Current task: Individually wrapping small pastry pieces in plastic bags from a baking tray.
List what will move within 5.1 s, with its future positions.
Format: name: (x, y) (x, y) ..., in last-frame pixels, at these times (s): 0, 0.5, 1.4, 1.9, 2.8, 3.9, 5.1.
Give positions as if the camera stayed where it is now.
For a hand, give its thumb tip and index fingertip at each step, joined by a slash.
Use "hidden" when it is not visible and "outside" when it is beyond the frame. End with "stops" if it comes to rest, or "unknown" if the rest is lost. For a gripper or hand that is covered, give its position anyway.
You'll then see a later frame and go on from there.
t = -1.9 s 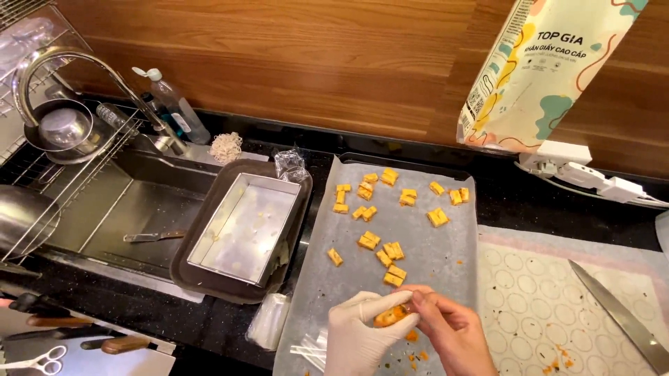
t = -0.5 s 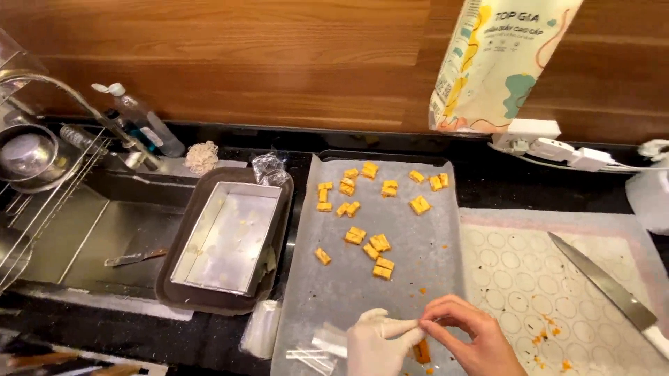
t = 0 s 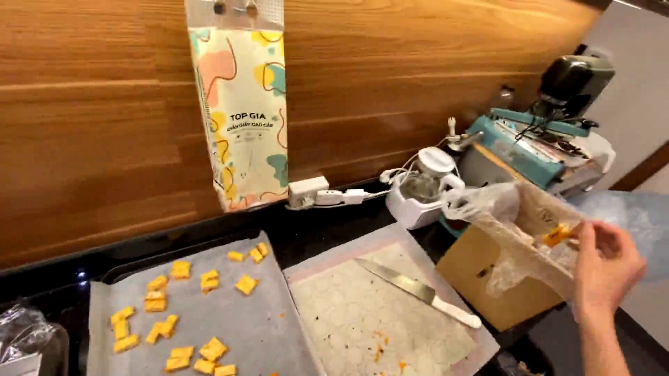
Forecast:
left hand: (369, 360)/(372, 344) outside outside outside outside outside outside
right hand: (572, 226)/(574, 226) (362, 312)/(361, 309) outside outside outside outside outside

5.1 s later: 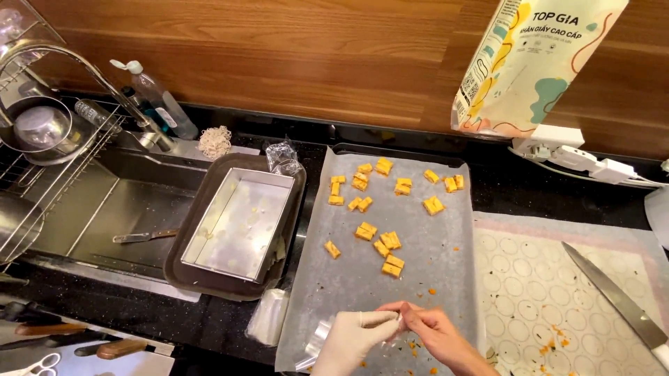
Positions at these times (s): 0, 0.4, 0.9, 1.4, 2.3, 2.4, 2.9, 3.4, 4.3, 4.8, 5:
orange pastry piece: (331, 249) (331, 249) (331, 249) (331, 249) (383, 268) (395, 274) (410, 297) (436, 310) (433, 302) (431, 306) (429, 301)
small clear plastic bag: (395, 330) (379, 319) (357, 339) (324, 323) (346, 293) (354, 295) (382, 305) (402, 323) (402, 312) (403, 319) (404, 319)
left hand: (399, 322)/(402, 325) (379, 323)/(377, 320) (366, 325)/(361, 318) (317, 302)/(313, 303) (348, 278)/(348, 273) (359, 281)/(358, 275) (386, 301)/(386, 298) (402, 322)/(403, 324) (399, 305)/(400, 310) (402, 318)/(402, 322) (404, 319)/(402, 327)
right hand: (404, 306)/(396, 339) (387, 291)/(364, 325) (372, 298)/(350, 325) (350, 252)/(347, 257) (389, 263)/(385, 247) (400, 272)/(397, 257) (423, 302)/(406, 299) (440, 316)/(430, 304) (435, 319)/(434, 302) (434, 314)/(428, 299) (432, 310)/(429, 293)

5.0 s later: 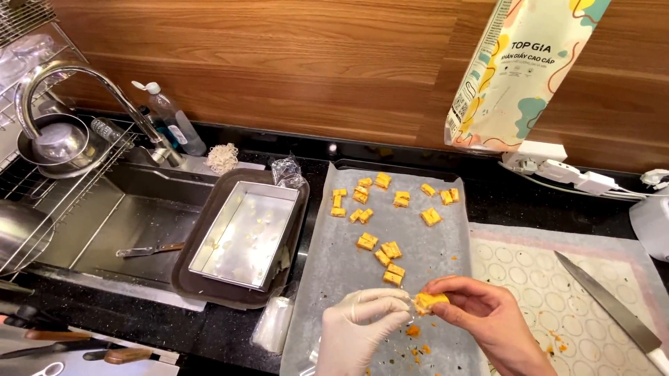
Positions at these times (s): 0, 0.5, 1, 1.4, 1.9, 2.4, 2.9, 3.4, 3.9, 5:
orange pastry piece: (431, 302) (433, 304) (432, 296) (433, 306) (435, 307) (424, 288) (423, 287) (394, 293) (391, 307) (410, 306)
small clear plastic bag: (408, 313) (411, 314) (407, 302) (408, 308) (414, 318) (411, 291) (417, 290) (394, 294) (394, 306) (415, 303)
left hand: (408, 314)/(407, 321) (410, 321)/(411, 324) (404, 304)/(407, 302) (403, 302)/(407, 313) (415, 314)/(415, 322) (401, 292)/(407, 279) (416, 295)/(408, 284) (406, 301)/(397, 278) (421, 305)/(415, 284) (425, 308)/(407, 282)
right hand: (434, 309)/(430, 293) (438, 313)/(434, 301) (432, 311)/(434, 298) (438, 322)/(435, 308) (438, 318)/(431, 303) (427, 295)/(431, 269) (433, 280)/(438, 279) (426, 275)/(406, 296) (412, 288)/(409, 313) (441, 287)/(446, 261)

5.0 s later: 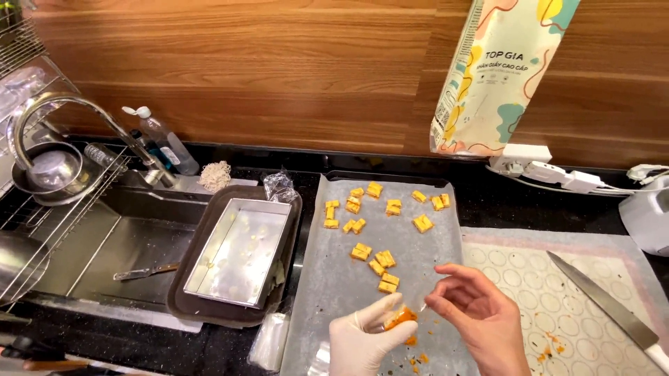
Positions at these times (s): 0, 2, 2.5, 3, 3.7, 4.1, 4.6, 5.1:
orange pastry piece: (400, 320) outside hidden hidden hidden hidden hidden hidden
small clear plastic bag: (406, 316) outside hidden hidden hidden hidden hidden hidden
small clear plastic bag: hidden hidden hidden hidden (328, 363) (301, 355) (344, 311) (394, 317)
right hand: (430, 298)/(435, 272) outside (524, 321)/(515, 325) outside (350, 356)/(350, 360) (337, 354)/(331, 356) (384, 335)/(374, 328) (405, 323)/(382, 318)

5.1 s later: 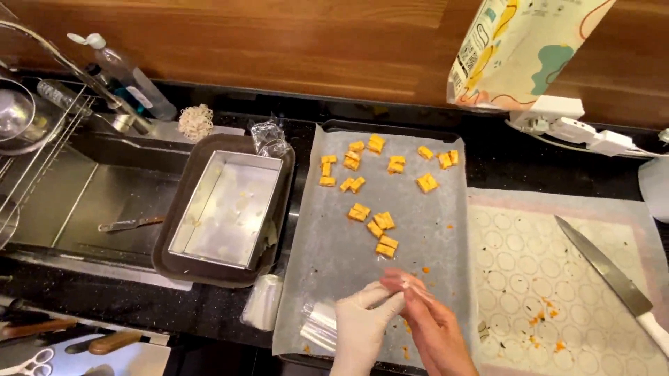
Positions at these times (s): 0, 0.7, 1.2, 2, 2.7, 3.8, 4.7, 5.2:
small clear plastic bag: (397, 288) (405, 304) (374, 307) (359, 307) (315, 311) (373, 314) (418, 326) (424, 331)
orange pastry piece: (389, 241) (389, 241) (389, 241) (389, 241) (389, 241) (407, 272) (442, 317) (438, 312)
left hand: (406, 297)/(408, 288) (404, 316)/(374, 316) (372, 298)/(365, 310) (368, 301)/(367, 300) (310, 302)/(307, 294) (368, 302)/(374, 300) (399, 324)/(406, 339) (409, 318)/(407, 342)
right hand: (409, 296)/(384, 288) (396, 305)/(374, 307) (387, 314)/(367, 318) (375, 301)/(370, 303) (380, 285)/(382, 261) (419, 285)/(412, 270) (456, 321)/(443, 320) (446, 311)/(428, 307)

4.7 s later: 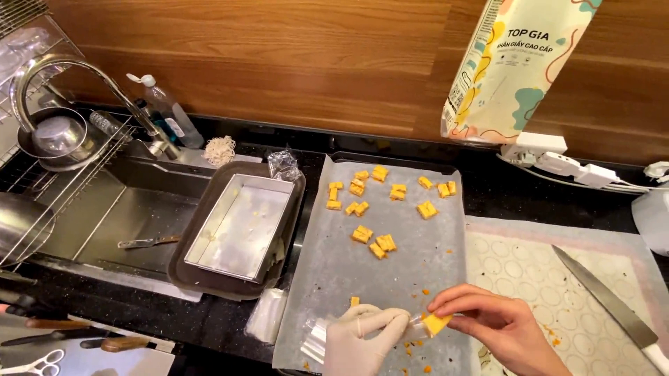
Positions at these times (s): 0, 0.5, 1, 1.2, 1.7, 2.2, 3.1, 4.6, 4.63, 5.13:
small clear plastic bag: (413, 328) (418, 330) (410, 322) (412, 322) (408, 317) (405, 295) (402, 296) (398, 296) (399, 295) (518, 290)
orange pastry piece: (436, 322) (434, 324) (423, 313) (420, 311) (419, 314) (410, 290) (405, 293) (393, 297) (395, 296) (518, 290)
left hand: (396, 327)/(402, 340) (404, 318)/(402, 340) (392, 312)/(392, 332) (398, 315)/(400, 331) (393, 315)/(401, 324) (400, 289)/(405, 278) (407, 306)/(400, 283) (413, 302)/(413, 290) (414, 303)/(415, 289) (510, 302)/(509, 288)
right hand: (448, 321)/(435, 320) (441, 319)/(425, 316) (431, 308)/(420, 293) (432, 305)/(419, 298) (425, 316)/(421, 301) (411, 291)/(416, 284) (438, 280)/(409, 291) (420, 299)/(419, 296) (422, 298)/(421, 296) (543, 292)/(542, 291)

